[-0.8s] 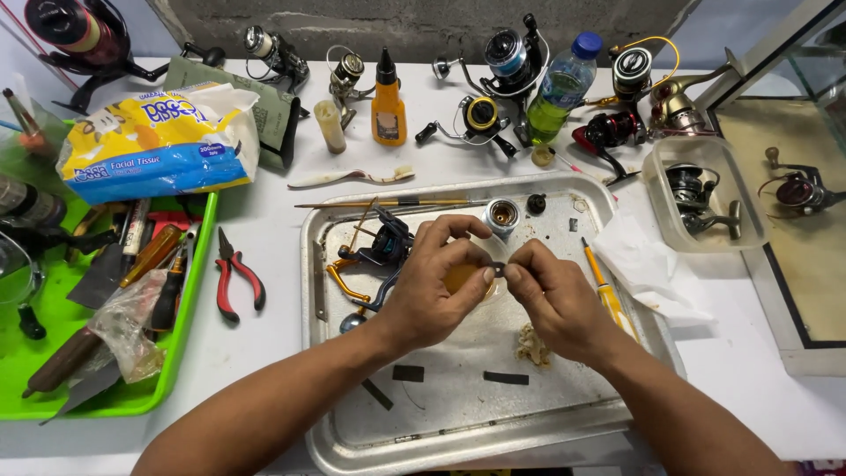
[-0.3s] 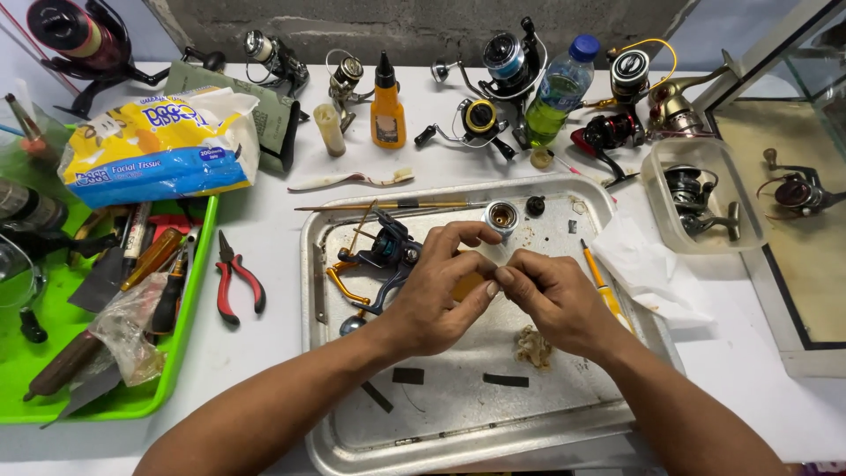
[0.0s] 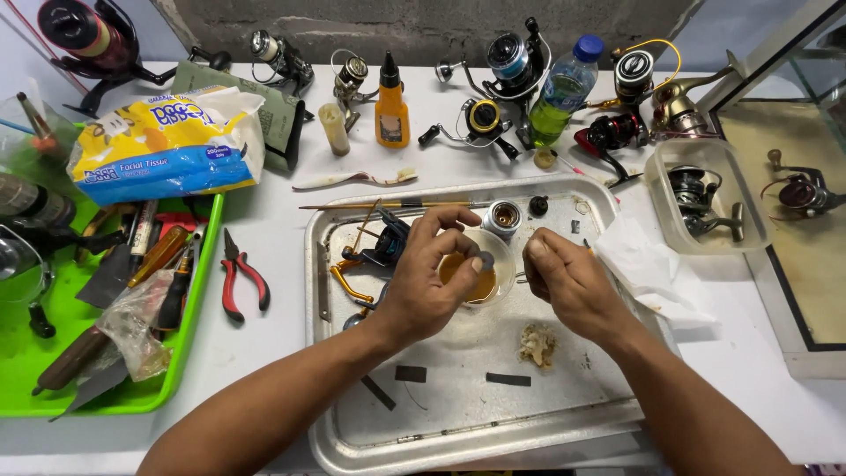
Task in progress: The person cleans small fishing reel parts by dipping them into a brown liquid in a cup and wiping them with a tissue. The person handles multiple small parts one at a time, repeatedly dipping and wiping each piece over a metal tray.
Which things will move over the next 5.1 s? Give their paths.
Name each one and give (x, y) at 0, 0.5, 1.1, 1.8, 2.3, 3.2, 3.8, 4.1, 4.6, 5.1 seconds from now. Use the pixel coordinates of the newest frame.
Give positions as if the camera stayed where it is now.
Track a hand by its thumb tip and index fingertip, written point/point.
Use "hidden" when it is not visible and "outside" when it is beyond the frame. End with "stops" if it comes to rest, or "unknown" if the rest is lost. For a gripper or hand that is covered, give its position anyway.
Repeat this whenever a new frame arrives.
small round metal reel part: (484, 262) (492, 273) (490, 271) (490, 272) (490, 272) (492, 280) (493, 285) (494, 283) (494, 277) (494, 271)
left hand: (480, 263)/(474, 268) (488, 275)/(481, 282) (488, 281)/(484, 282) (493, 297)/(484, 295) (489, 283)/(485, 283) (495, 297)/(484, 294) (495, 297)/(486, 296) (494, 296)/(486, 295) (500, 296)/(490, 294) (494, 281)/(486, 284)
right hand: (535, 241)/(525, 278) (506, 271)/(505, 301) (515, 265)/(508, 286) (494, 274)/(510, 305) (506, 267)/(509, 300) (499, 284)/(503, 306) (498, 278)/(504, 306) (501, 280)/(502, 304) (498, 270)/(503, 302) (540, 230)/(533, 275)

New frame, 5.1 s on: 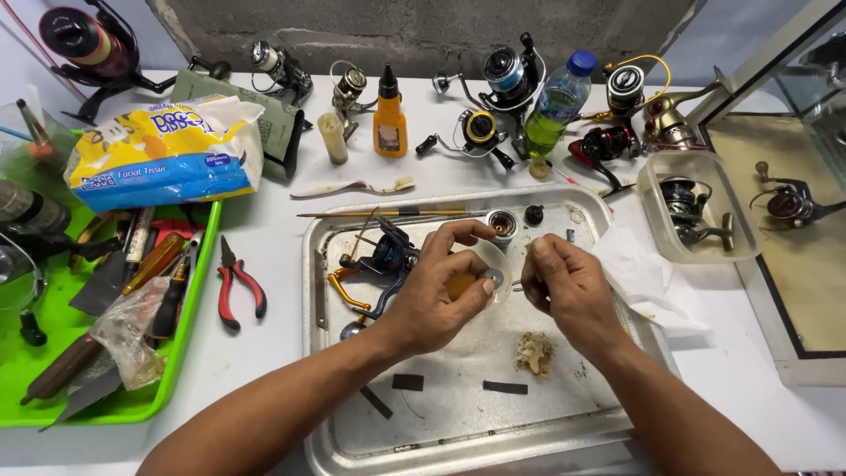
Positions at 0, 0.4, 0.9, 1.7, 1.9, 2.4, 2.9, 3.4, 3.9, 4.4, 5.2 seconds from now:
small dark piece of sandpaper: (531, 247) (498, 279) (494, 279) (495, 286) (495, 286) (495, 293) (495, 301) (496, 286) hidden hidden hidden
left hand: (492, 287)/(484, 291) (489, 281)/(485, 291) (479, 277)/(477, 289) (485, 286)/(482, 297) (485, 287)/(483, 297) (487, 289)/(480, 301) (486, 288)/(480, 301) (486, 283)/(479, 296) (492, 295)/(480, 299) (493, 314)/(482, 310) (497, 318)/(484, 317)
right hand: (537, 237)/(530, 281) (498, 280)/(505, 311) (495, 284)/(504, 304) (501, 285)/(509, 305) (501, 287)/(509, 305) (494, 291)/(497, 310) (499, 294)/(497, 312) (500, 277)/(505, 303) (495, 278)/(501, 305) (491, 288)/(504, 308) (479, 299)/(513, 302)

